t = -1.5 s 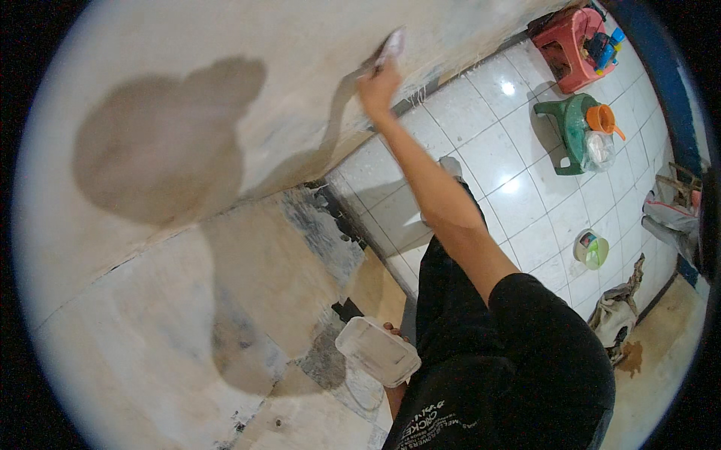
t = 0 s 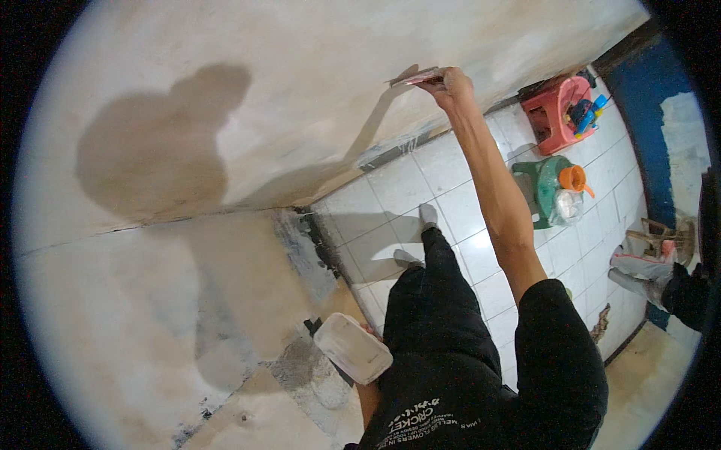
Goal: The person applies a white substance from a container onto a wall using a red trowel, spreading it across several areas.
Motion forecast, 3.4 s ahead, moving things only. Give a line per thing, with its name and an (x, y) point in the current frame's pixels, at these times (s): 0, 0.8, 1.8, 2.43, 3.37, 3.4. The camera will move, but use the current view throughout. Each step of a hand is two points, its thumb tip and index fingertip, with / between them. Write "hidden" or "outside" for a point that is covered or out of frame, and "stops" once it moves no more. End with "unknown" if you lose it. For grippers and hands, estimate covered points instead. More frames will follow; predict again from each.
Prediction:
red trowel: (416, 78) (454, 74) (387, 142) (467, 150) (430, 290) (428, 293)
white rectangular plastic container: (353, 348) (355, 295) (360, 289) (392, 231) (419, 275) (418, 275)
left hand: (331, 342)/(356, 325) (335, 306)/(343, 275) (339, 289)/(356, 257) (364, 236)/(388, 207) (381, 277)/(410, 245) (381, 276)/(410, 246)
right hand: (441, 73)/(431, 69) (464, 77)/(454, 76) (401, 136)/(402, 131) (485, 151)/(481, 151) (443, 279)/(441, 266) (440, 282)/(437, 270)

